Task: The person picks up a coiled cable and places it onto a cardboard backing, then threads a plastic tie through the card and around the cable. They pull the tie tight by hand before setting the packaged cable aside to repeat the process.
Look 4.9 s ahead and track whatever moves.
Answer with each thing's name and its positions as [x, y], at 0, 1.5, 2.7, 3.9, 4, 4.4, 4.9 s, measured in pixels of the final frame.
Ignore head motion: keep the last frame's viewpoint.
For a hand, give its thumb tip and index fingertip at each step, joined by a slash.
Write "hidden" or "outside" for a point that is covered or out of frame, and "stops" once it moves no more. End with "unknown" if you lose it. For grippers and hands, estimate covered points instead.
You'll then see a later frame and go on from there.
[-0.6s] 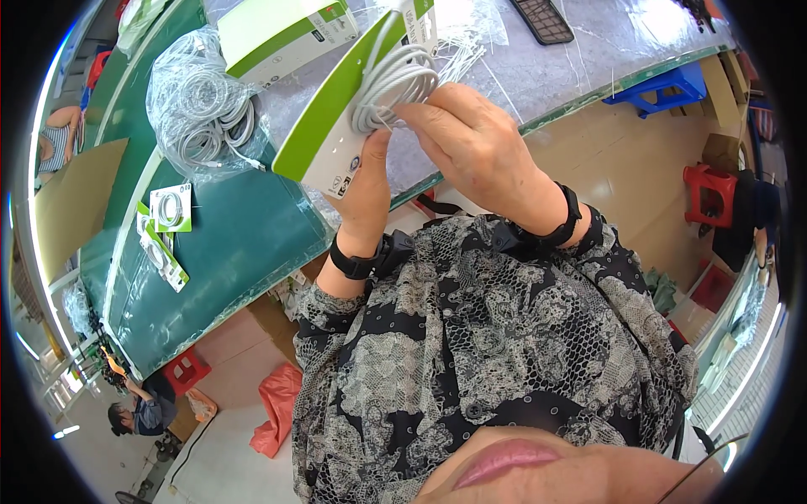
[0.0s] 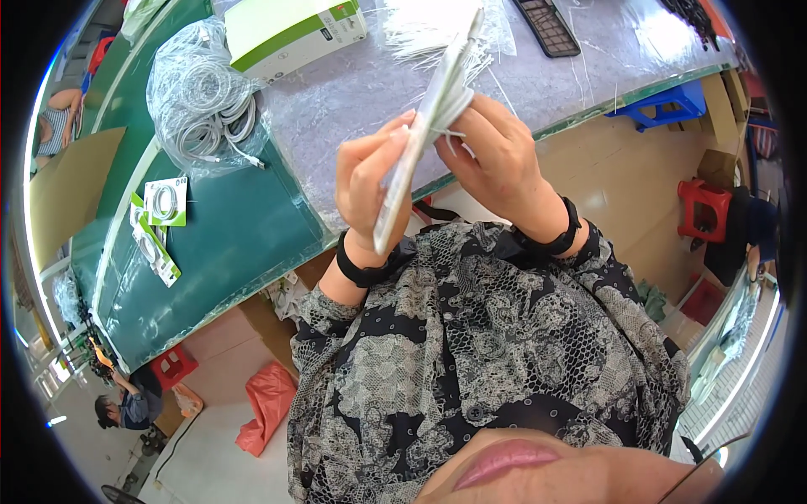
green and white cardboard backing card: [426, 129] [381, 113] [369, 103] [374, 110] [377, 110] [374, 106] [399, 116]
coiled white USB cable: [451, 98] [386, 113] [380, 105] [394, 109] [396, 110] [382, 108] [405, 121]
thin white plastic tie: [448, 134] [377, 139] [399, 131] [401, 129] [401, 130] [399, 144] [413, 158]
left hand: [420, 153]/[406, 129] [395, 149]/[383, 118] [384, 138]/[362, 111] [401, 142]/[376, 119] [401, 143]/[377, 120] [379, 141]/[367, 116] [398, 153]/[373, 121]
right hand: [442, 132]/[439, 112] [416, 128]/[398, 124] [426, 135]/[413, 128] [425, 134]/[416, 125] [424, 132]/[415, 123] [461, 85]/[456, 69] [406, 148]/[406, 106]

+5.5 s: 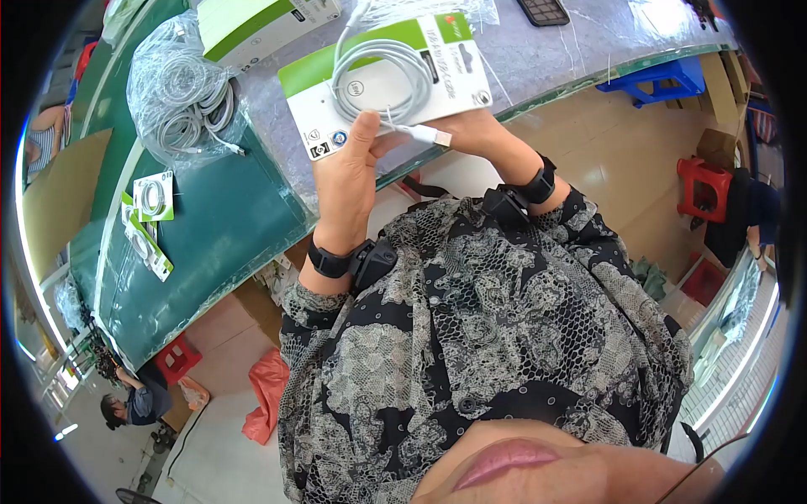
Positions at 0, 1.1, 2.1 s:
green and white cardboard backing card: [382, 83] [369, 81] [363, 92]
right hand: [407, 132]/[399, 103] [431, 112]/[412, 107] [415, 119]/[398, 101]

